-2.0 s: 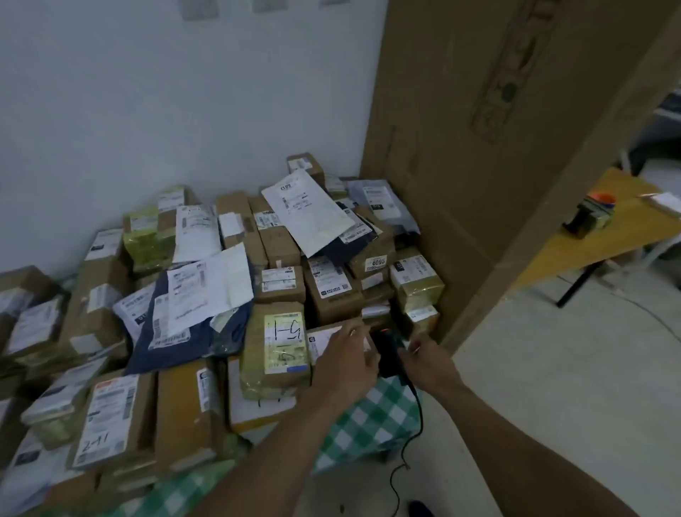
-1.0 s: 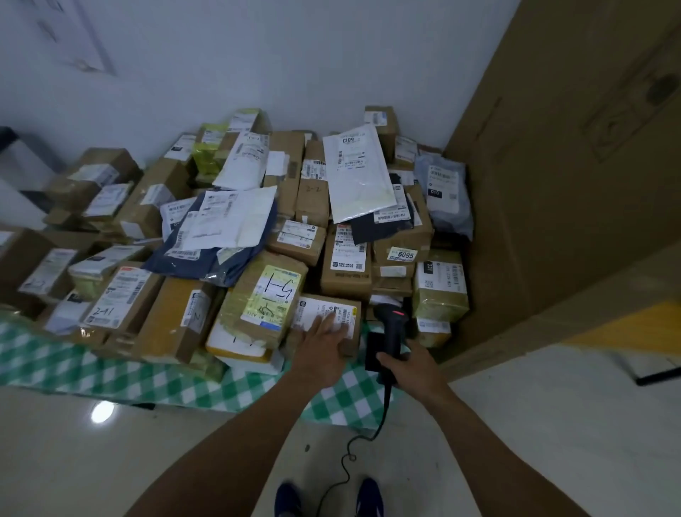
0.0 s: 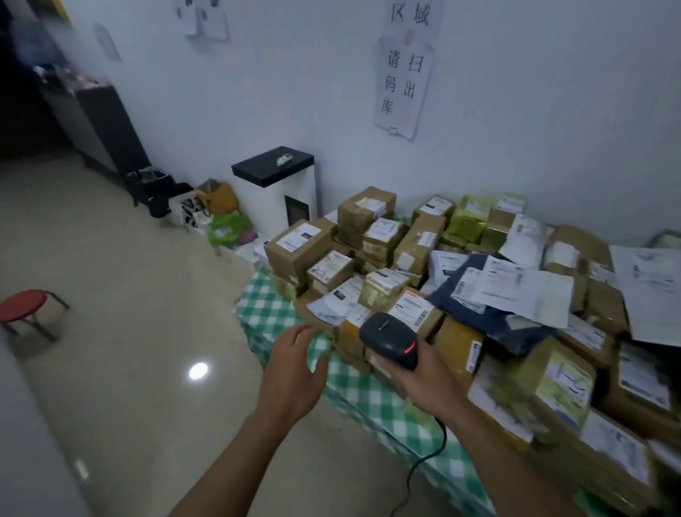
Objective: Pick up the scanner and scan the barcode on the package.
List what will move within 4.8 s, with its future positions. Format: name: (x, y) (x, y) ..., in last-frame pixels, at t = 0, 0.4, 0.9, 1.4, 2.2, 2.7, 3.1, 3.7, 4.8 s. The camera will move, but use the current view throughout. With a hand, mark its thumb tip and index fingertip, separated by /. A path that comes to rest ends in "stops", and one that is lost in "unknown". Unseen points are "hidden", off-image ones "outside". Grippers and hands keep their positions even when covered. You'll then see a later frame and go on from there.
black corded barcode scanner: (389, 339) (304, 297) (272, 226) (296, 210) (331, 178) (328, 183) (324, 165) (317, 165) (318, 169)
small narrow cardboard box with white label: (330, 220) (330, 220) (330, 220) (330, 220) (335, 210) (326, 198) (316, 163) (325, 162) (325, 173)
left hand: (325, 355)/(319, 330) (241, 303)/(239, 285) (235, 235)/(235, 227) (283, 212)/(286, 209) (331, 222)/(329, 224) (319, 209)/(320, 209) (310, 175)/(318, 179) (318, 180)/(321, 167) (321, 196)/(324, 176)
right hand: (376, 356)/(383, 328) (291, 313)/(298, 306) (254, 229)/(261, 228) (285, 212)/(285, 221) (321, 181)/(326, 181) (320, 184)/(326, 181) (316, 168)/(322, 163) (309, 168)/(313, 165) (309, 171)/(311, 171)

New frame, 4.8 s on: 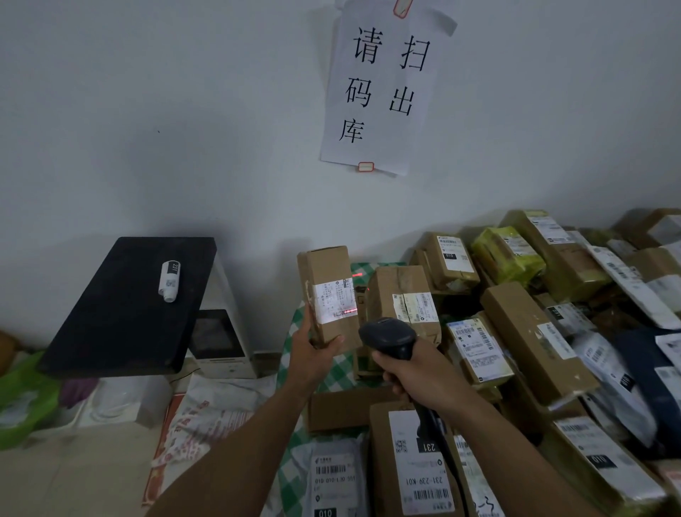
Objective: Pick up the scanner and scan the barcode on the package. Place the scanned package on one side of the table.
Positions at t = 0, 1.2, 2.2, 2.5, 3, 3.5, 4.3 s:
black corded barcode scanner: (389, 338) (388, 341) (400, 399) (411, 383) (398, 374) (386, 371) (364, 381)
small narrow cardboard box with white label: (331, 300) (313, 304) stops
long narrow taped cardboard box: (353, 407) (353, 407) (328, 396) (301, 377) (345, 340) (327, 342) (312, 365)
left hand: (342, 341)/(327, 304) (313, 329)/(306, 327) (297, 417)/(289, 371) (256, 404)/(259, 383) (339, 400)/(325, 352) (306, 365)/(303, 334) (292, 376)/(294, 353)
right hand: (375, 352)/(372, 347) (375, 351)/(375, 348) (386, 412)/(386, 408) (390, 394)/(397, 381) (378, 391)/(380, 361) (373, 395)/(376, 369) (354, 402)/(356, 367)

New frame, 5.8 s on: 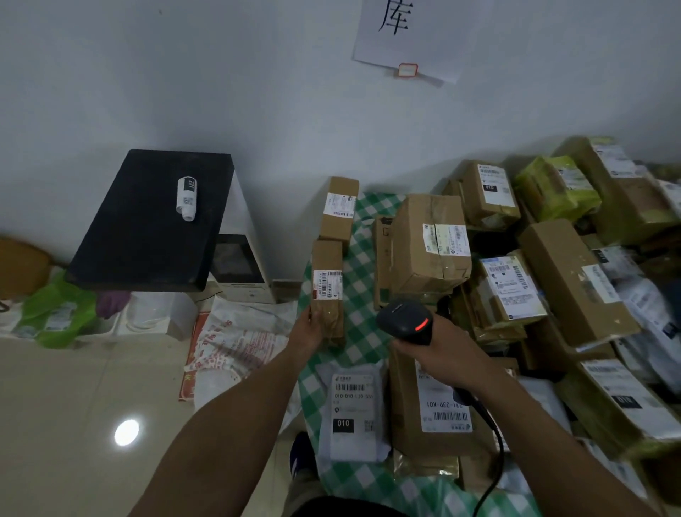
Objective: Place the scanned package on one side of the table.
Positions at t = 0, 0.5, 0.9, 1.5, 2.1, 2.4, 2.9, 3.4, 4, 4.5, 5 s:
black corded barcode scanner: (406, 322) (412, 336) (413, 379) (405, 392) (388, 358) (385, 355) (387, 370) (395, 376) (424, 395) (434, 400) (424, 385)
long narrow taped cardboard box: (328, 290) (338, 315) stops
white plastic mailer labeled 010: (353, 414) (353, 414) (356, 426) (335, 413) (324, 358) (322, 368) (292, 430) (306, 412) (327, 486) stops
small cardboard box marked 4-3-2: hidden hidden hidden (364, 426) (364, 426) (364, 426) (364, 426) (364, 426) (364, 426) (365, 450) (355, 401)
left hand: (319, 304)/(322, 306) (328, 309)/(312, 304) (357, 411)/(330, 394) (325, 375)/(284, 338) (323, 324)/(275, 290) (320, 325)/(274, 292) (292, 380)/(264, 348) (312, 374)/(297, 357) (369, 453)/(343, 375) (365, 481)/(355, 410) (360, 439)/(326, 362)
right hand: (394, 339)/(396, 315) (399, 352)/(406, 325) (401, 401)/(409, 366) (389, 411)/(389, 399) (371, 379)/(368, 378) (368, 377)/(364, 374) (369, 385)/(370, 378) (379, 393)/(380, 381) (407, 410)/(408, 398) (416, 415)/(418, 413) (400, 404)/(406, 379)

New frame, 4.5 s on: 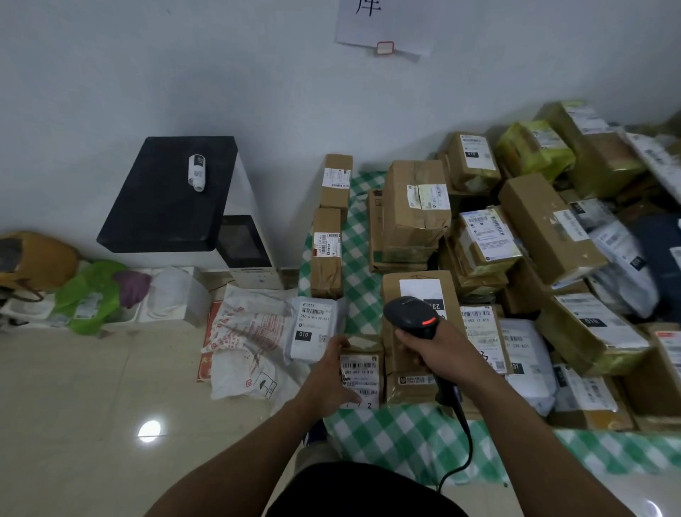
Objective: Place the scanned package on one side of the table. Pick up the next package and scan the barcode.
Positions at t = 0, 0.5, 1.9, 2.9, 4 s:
black corded barcode scanner: (412, 317) (398, 294) (364, 284) (383, 297) (474, 309)
small cardboard box marked 4-3-2: (360, 377) (342, 317) (308, 273) (312, 315) (325, 327)
left hand: (360, 404)/(350, 346) (348, 347)/(318, 289) (310, 281)/(280, 246) (302, 301)/(314, 301) (414, 332)/(397, 305)
right hand: (396, 329)/(399, 329) (378, 310)/(383, 292) (348, 299)/(350, 287) (368, 311)/(368, 300) (452, 315)/(458, 301)

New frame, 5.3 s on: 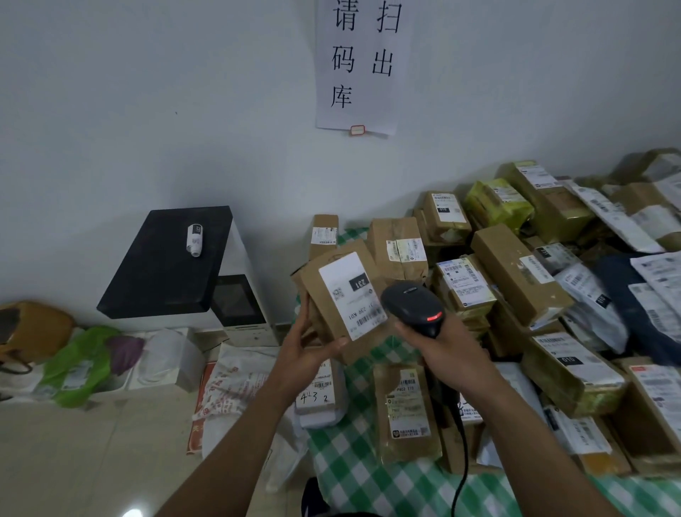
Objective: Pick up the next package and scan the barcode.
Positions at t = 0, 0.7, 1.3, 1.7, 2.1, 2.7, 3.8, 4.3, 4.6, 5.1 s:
black corded barcode scanner: (414, 308) (388, 337) (388, 343) (381, 391) (393, 427) (390, 408) (460, 378) (473, 348) (476, 336) (463, 325)
flat cardboard box labeled 231: (346, 300) (315, 294) (306, 306) (330, 460) outside (339, 478) (350, 476) stops
cardboard box wrapped in yellowish tape: (405, 410) (405, 410) (405, 410) (405, 410) (405, 410) (405, 410) (410, 405) (416, 365) (420, 358) (399, 337)
left hand: (346, 342)/(312, 289) (320, 332)/(284, 286) (310, 346)/(278, 302) (308, 493)/(293, 435) outside/(317, 486) (345, 482)/(328, 455) (395, 393)/(378, 353) (393, 358)/(378, 321) (392, 354)/(365, 314) (385, 355)/(351, 296)
right hand: (397, 324)/(399, 302) (374, 355)/(372, 332) (374, 360)/(373, 343) (368, 414)/(364, 392) (380, 450)/(376, 429) (376, 429)/(376, 417) (447, 393)/(449, 393) (449, 361)/(456, 343) (446, 359)/(445, 333) (445, 339)/(447, 319)

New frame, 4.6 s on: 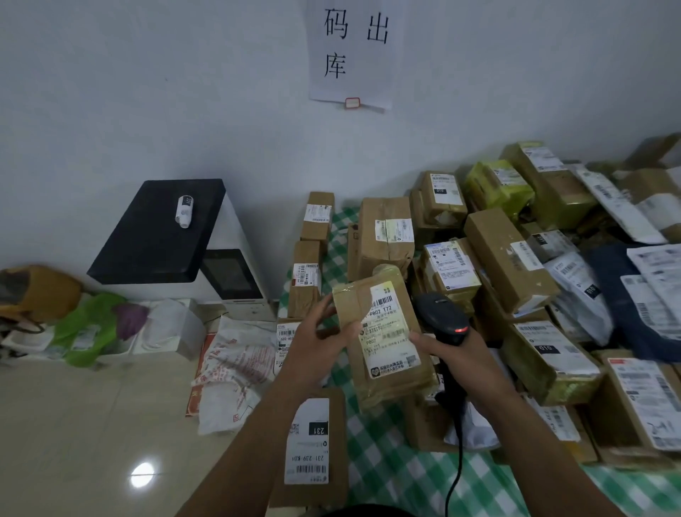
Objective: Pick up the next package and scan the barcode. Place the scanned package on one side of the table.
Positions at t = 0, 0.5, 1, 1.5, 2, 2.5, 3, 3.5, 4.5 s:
black corded barcode scanner: (442, 318) (431, 307) (400, 312) (401, 315) (411, 318) (356, 342) (355, 357) (407, 308) (448, 258)
cardboard box wrapped in yellowish tape: (383, 336) (363, 314) (340, 278) (342, 281) (345, 296) (287, 415) (276, 461) (305, 400) (305, 400)
left hand: (360, 332)/(339, 291) (352, 331)/(322, 272) (346, 294)/(302, 244) (348, 300)/(308, 251) (342, 315)/(304, 262) (287, 416)/(263, 352) (302, 414)/(286, 370) (361, 296)/(347, 278) (350, 261)/(348, 249)
right hand: (406, 338)/(415, 313) (411, 319)/(417, 299) (385, 331)/(387, 313) (386, 333)/(388, 318) (392, 333)/(395, 316) (339, 360)/(344, 338) (341, 374)/(343, 351) (391, 320)/(392, 306) (427, 260)/(435, 248)

